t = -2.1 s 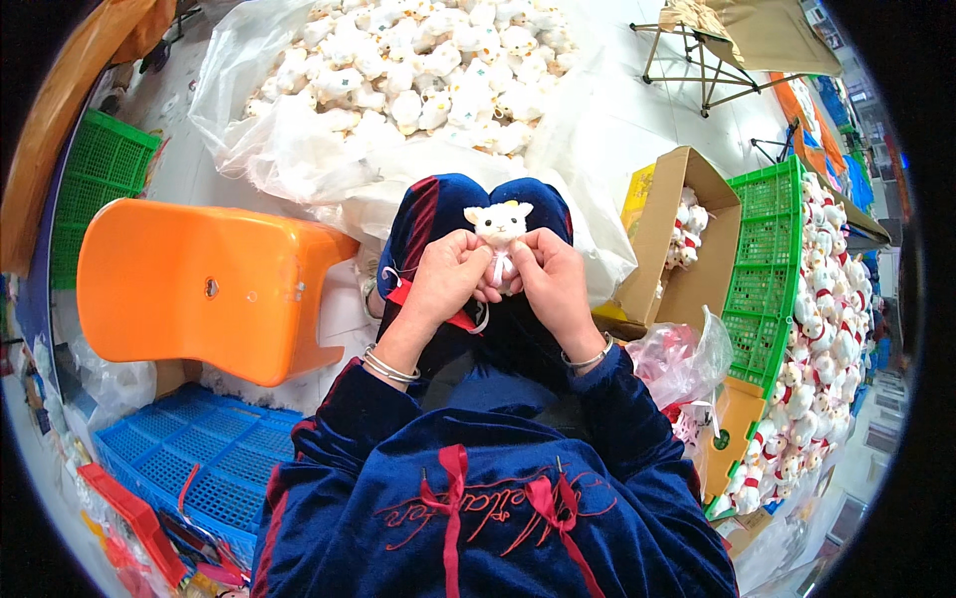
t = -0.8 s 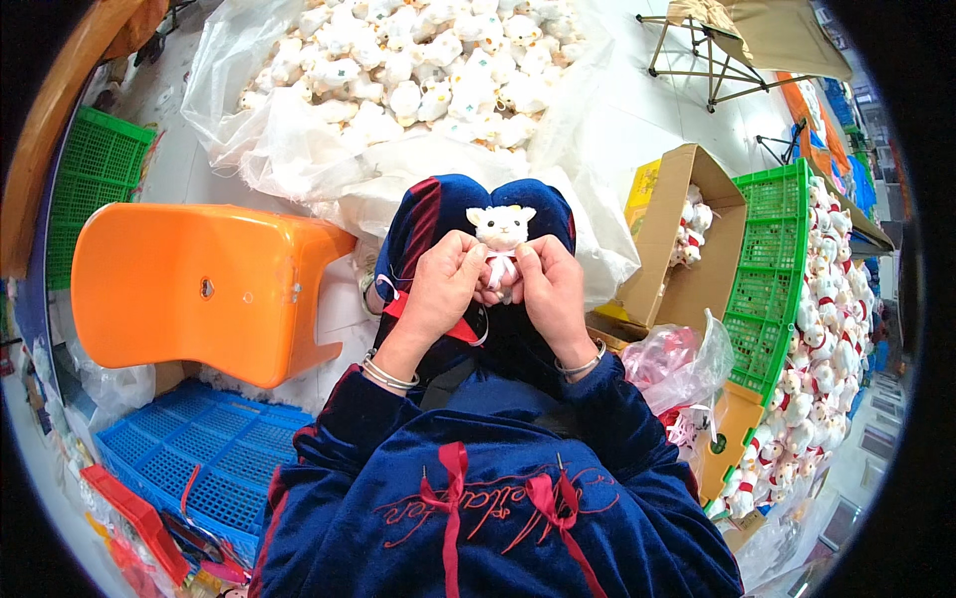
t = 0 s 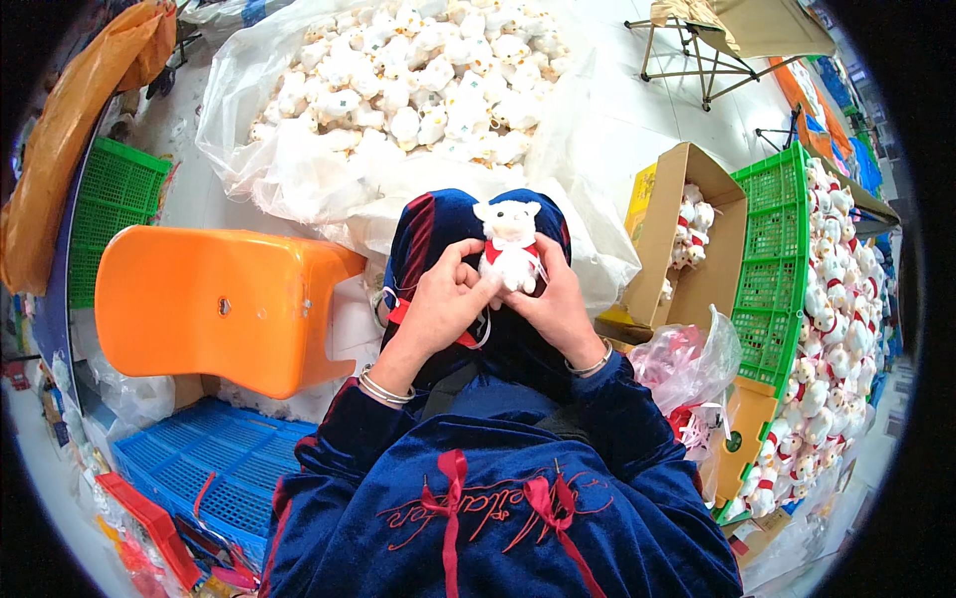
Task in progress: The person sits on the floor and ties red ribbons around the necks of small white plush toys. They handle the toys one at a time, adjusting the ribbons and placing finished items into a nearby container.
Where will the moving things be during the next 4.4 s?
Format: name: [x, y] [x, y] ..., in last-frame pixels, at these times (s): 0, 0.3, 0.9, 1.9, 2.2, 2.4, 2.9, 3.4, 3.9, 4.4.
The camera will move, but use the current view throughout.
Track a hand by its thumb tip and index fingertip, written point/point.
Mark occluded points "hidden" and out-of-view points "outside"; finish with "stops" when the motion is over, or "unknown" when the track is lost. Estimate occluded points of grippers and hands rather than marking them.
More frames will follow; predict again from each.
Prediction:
white plush toy with red ribbon: [509, 245] [531, 254] hidden hidden hidden hidden hidden hidden hidden hidden
red ribbon with white ends: [406, 314] [406, 314] [432, 324] [459, 309] [452, 325] [444, 333] [620, 143] [548, 210] [545, 207] [542, 203]
pair of white plush toys: hidden hidden hidden hidden hidden hidden hidden hidden [462, 140] [476, 194]
left hand: [495, 281]/[478, 254] [521, 293]/[504, 260] [371, 276]/[371, 263] [431, 326]/[426, 319] [418, 325]/[417, 317] [404, 326]/[403, 325] [305, 275]/[309, 277] [400, 156]/[388, 138] [404, 187]/[391, 172] [439, 210]/[431, 207]
right hand: [497, 290]/[525, 237] [516, 299]/[536, 261] [703, 329]/[701, 324] [479, 308]/[476, 305] [482, 326]/[487, 325] [487, 334]/[496, 335] [632, 151]/[637, 155] [525, 170]/[538, 171] [461, 160]/[478, 154] [477, 201]/[487, 196]

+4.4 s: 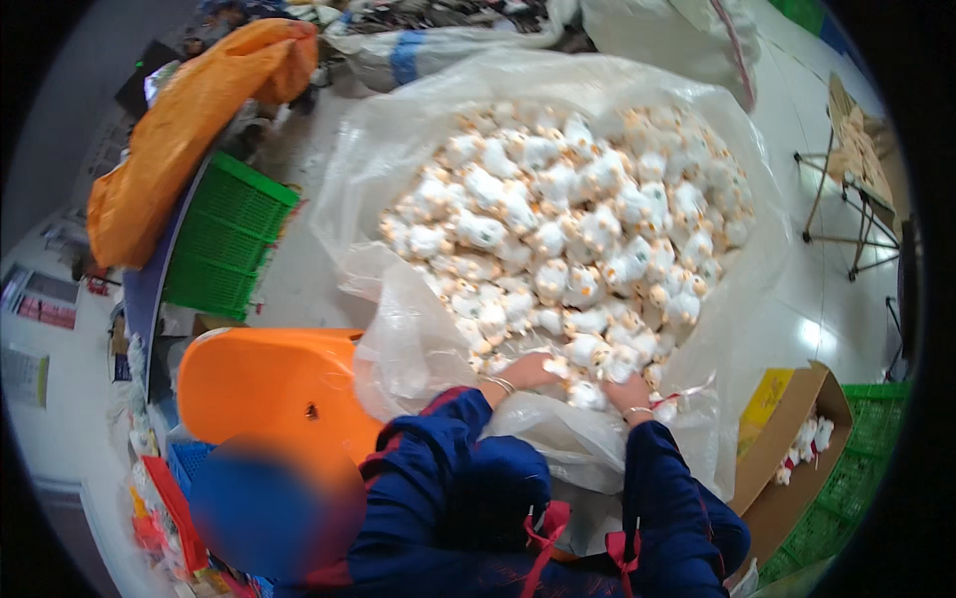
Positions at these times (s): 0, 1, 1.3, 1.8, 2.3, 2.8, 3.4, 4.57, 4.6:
red ribbon with white ends: [665, 401] [374, 473] [382, 453] [429, 467] [630, 458] stops
white plush toy: [556, 366] [303, 447] [303, 445] [320, 441] [299, 431] stops
pair of white plush toys: [603, 377] [327, 444] [335, 441] [321, 431] stops
white plush toy: hidden hidden hidden hidden hidden [530, 345] [481, 318] [314, 412] [314, 412]
large clear plastic bag of plush toys: [560, 247] [560, 247] [560, 247] [560, 247] [560, 247] [572, 282] [556, 261] [567, 287] [569, 288]
left hand: [561, 379]/[555, 366] [302, 434]/[309, 429] [298, 433]/[305, 430] [307, 425]/[300, 422] [544, 336]/[545, 322] [542, 379]/[539, 371] [450, 340]/[432, 316] [587, 369]/[612, 342] [587, 368]/[610, 341]
right hand: [602, 378]/[616, 369] [345, 432]/[355, 409] [352, 427]/[374, 405] [450, 393]/[457, 392] [581, 458]/[597, 433] [565, 520]/[575, 503] [588, 470]/[591, 454] [567, 518]/[570, 519] [568, 518]/[571, 520]

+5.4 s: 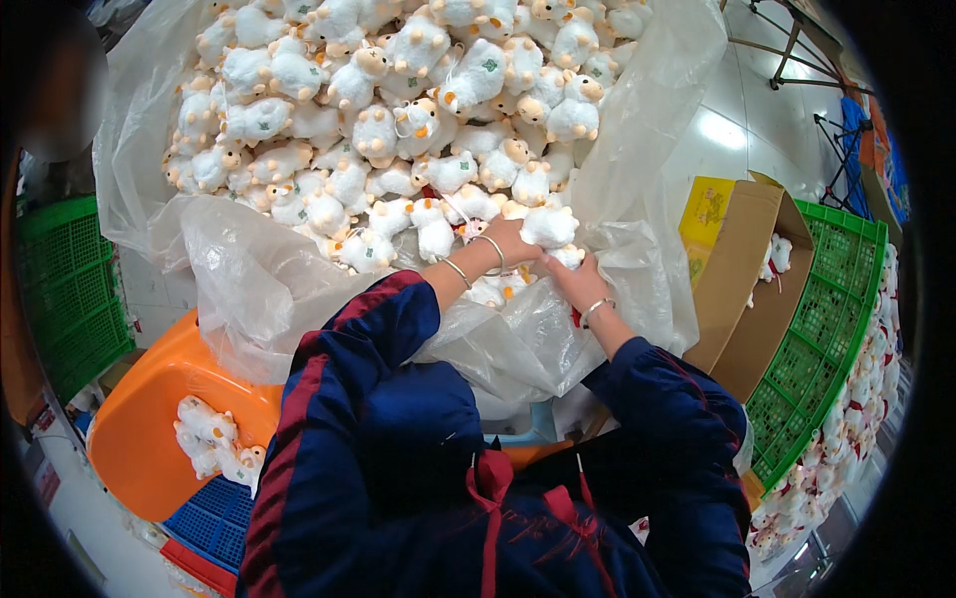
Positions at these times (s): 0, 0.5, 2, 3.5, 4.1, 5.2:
red ribbon with white ends: [577, 315] [545, 256] hidden [493, 195] [472, 249] [439, 251]
handful of white plush toys: hidden [355, 203] [216, 445] stops
white plush toy: [550, 227] [534, 210] [233, 438] [228, 464] stops
white plush toy: hidden hidden hidden [370, 252] [374, 252] [226, 423]
handful of white plush toys: hidden hidden hidden hidden [492, 265] [483, 241]
left hand: [539, 254]/[529, 236] [355, 203]/[361, 199] [246, 451]/[206, 440] [426, 304]/[426, 297] [386, 266]/[359, 233] [448, 217]/[427, 207]
right hand: [543, 263]/[573, 264] [525, 220]/[530, 215] [256, 442]/[230, 396] [505, 247]/[522, 234] [491, 304]/[497, 269] [476, 265]/[492, 239]

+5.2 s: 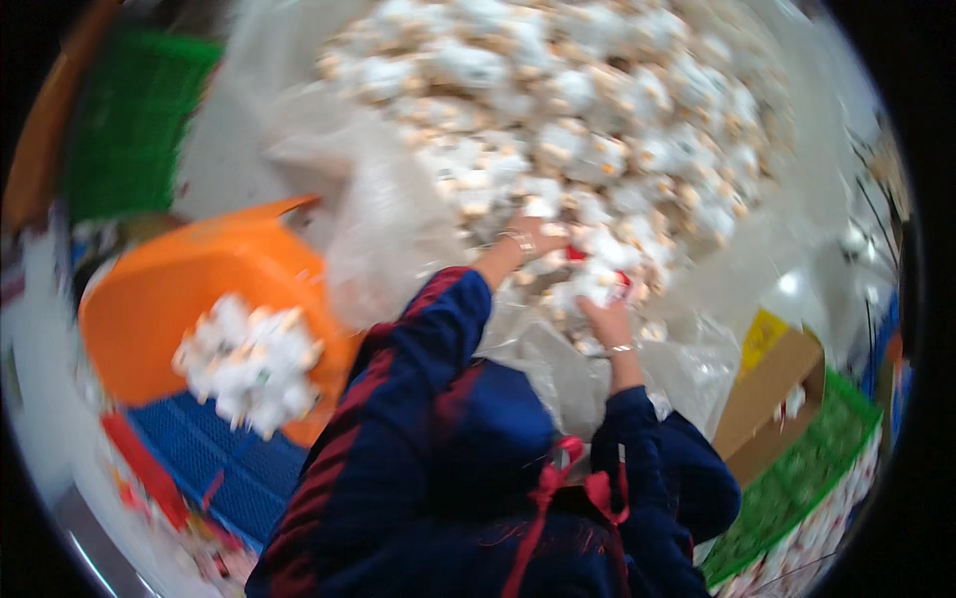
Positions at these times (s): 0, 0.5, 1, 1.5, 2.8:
red ribbon with white ends: [623, 284] [467, 273] [219, 263] [255, 240] [753, 303]
handful of white plush toys: [541, 209] [332, 310] [179, 419] [231, 353] [252, 364]
handful of white plush toys: [595, 281] [537, 262] [224, 343] [229, 299] [238, 295]
left hand: [570, 243]/[548, 223] [355, 342]/[345, 289] [212, 446]/[193, 418] [311, 402]/[269, 369] [319, 408]/[283, 391]
right hand: [578, 298]/[595, 282] [575, 275]/[582, 210] [220, 329]/[252, 277] [248, 276]/[284, 228] [801, 310]/[792, 281]

